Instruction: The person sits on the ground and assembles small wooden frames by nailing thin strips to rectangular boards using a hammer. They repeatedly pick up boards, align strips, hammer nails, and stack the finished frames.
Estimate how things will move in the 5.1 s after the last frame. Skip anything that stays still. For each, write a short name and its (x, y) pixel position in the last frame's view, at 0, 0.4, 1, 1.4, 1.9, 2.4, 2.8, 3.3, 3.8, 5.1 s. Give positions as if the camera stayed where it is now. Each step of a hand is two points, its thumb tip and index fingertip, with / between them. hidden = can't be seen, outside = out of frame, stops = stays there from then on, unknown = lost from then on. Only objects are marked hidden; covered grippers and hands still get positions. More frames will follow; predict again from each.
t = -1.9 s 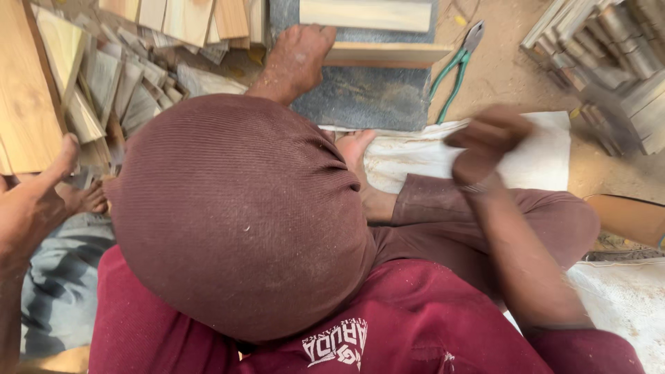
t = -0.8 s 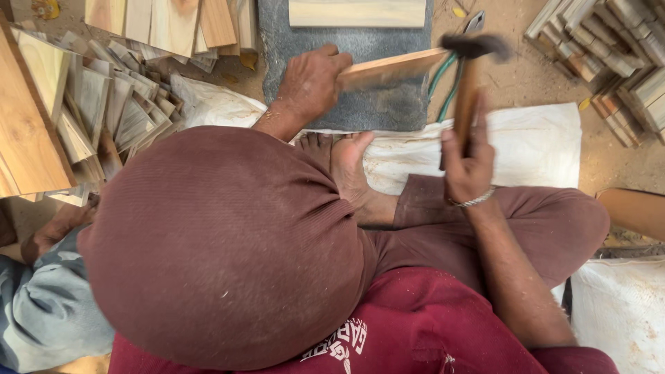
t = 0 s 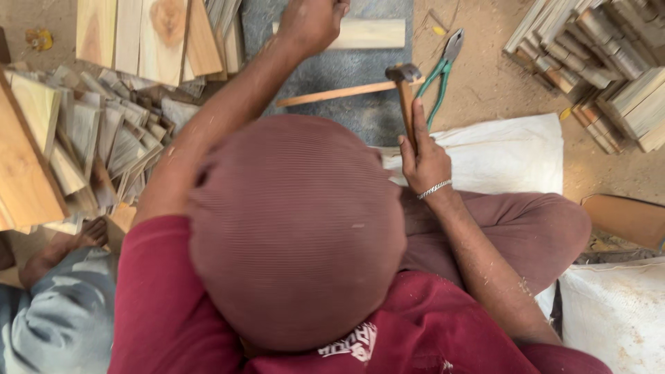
wooden-handled hammer: (408, 112) (403, 111) (405, 107) (406, 104) (406, 104) (407, 102) (410, 108) (418, 116) (434, 101) (400, 97)
left hand: (347, 8)/(345, 8) outside (351, 76)/(351, 76) (352, 80)/(351, 83) (352, 81)/(353, 85) (355, 81)/(353, 84) (355, 80)/(353, 80) (352, 79)/(349, 84) (354, 82)/(351, 78) (346, 84)/(355, 59)
right hand: (400, 140)/(421, 101) (395, 144)/(415, 105) (398, 135)/(418, 94) (398, 134)/(420, 95) (398, 135)/(420, 96) (402, 133)/(424, 95) (407, 143)/(427, 99) (406, 145)/(423, 103) (425, 148)/(434, 123) (389, 128)/(417, 91)

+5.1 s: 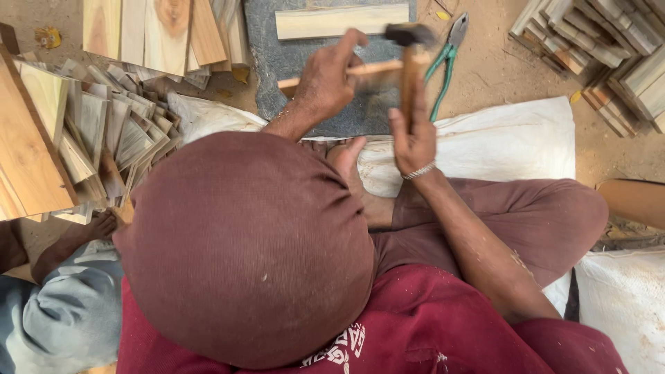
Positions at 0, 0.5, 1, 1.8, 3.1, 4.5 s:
wooden-handled hammer: (408, 81) (384, 96) (424, 92) (416, 72) (415, 15) (448, 104)
wooden panel with orange strip: (355, 72) (350, 104) (353, 102) (352, 104) (356, 91) (364, 89)
pale cream wooden strip: (342, 21) (342, 21) (349, 22) (352, 55) (354, 41) (363, 77)
left hand: (353, 70)/(362, 43) (352, 98)/(347, 85) (348, 61)/(343, 29) (307, 87)/(291, 60) (352, 128)/(351, 75) (312, 81)/(319, 76)
right hand: (397, 114)/(426, 75) (380, 116)/(396, 76) (406, 111)/(415, 98) (398, 90)/(416, 66) (441, 15)/(449, 15) (436, 139)/(449, 133)

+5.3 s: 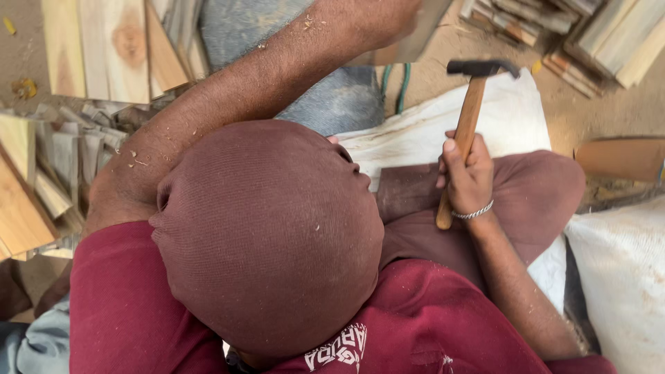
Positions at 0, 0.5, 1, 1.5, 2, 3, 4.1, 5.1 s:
wooden-handled hammer: (465, 130) (498, 83) (512, 87) (526, 88) (408, 101) (411, 204) stops
wooden panel with orange strip: (400, 36) (417, 34) (415, 40) (363, 39) (348, 59) outside hidden hidden
pale cream wooden strip: (390, 43) (432, 2) (430, 10) (363, 26) (349, 45) (655, 65) hidden hidden
yellowish wooden plank: (64, 45) (64, 45) (64, 45) (64, 45) (64, 45) (64, 45) hidden (201, 44)
knotted plank and narrow strip pair: (115, 47) (115, 47) (115, 47) (115, 47) (115, 47) (115, 47) (133, 51) (218, 21)
left hand: (411, 12)/(407, 9) (410, 15)/(402, 5) (407, 20)/(403, 13) (304, 42)/(299, 21) (290, 82)/(291, 66) (324, 116)/(332, 96) (145, 39)/(106, 40) (208, 50)/(172, 26)
right hand: (449, 142)/(447, 137) (488, 78)/(474, 80) (495, 84)/(487, 91) (499, 117)/(494, 115) (397, 133)/(409, 133) outside (202, 96)/(214, 64) (242, 74)/(266, 35)

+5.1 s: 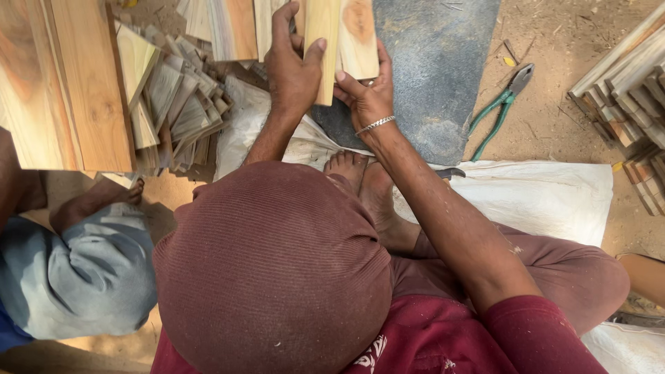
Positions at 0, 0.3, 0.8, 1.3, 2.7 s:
yellowish wooden plank: (321, 42) (319, 38) (400, 92) (383, 92) (413, 88)
knotted plank and narrow strip pair: (356, 31) (359, 33) (442, 98) (419, 107) (404, 128)
left hand: (317, 42)/(293, 7) (312, 37)/(291, 5) (387, 111)/(381, 86) (398, 108)/(381, 73) unknown
right hand: (340, 77)/(374, 43) (341, 75)/(377, 44) (423, 160)/(463, 130) (406, 162)/(430, 132) (459, 137)/(471, 119)

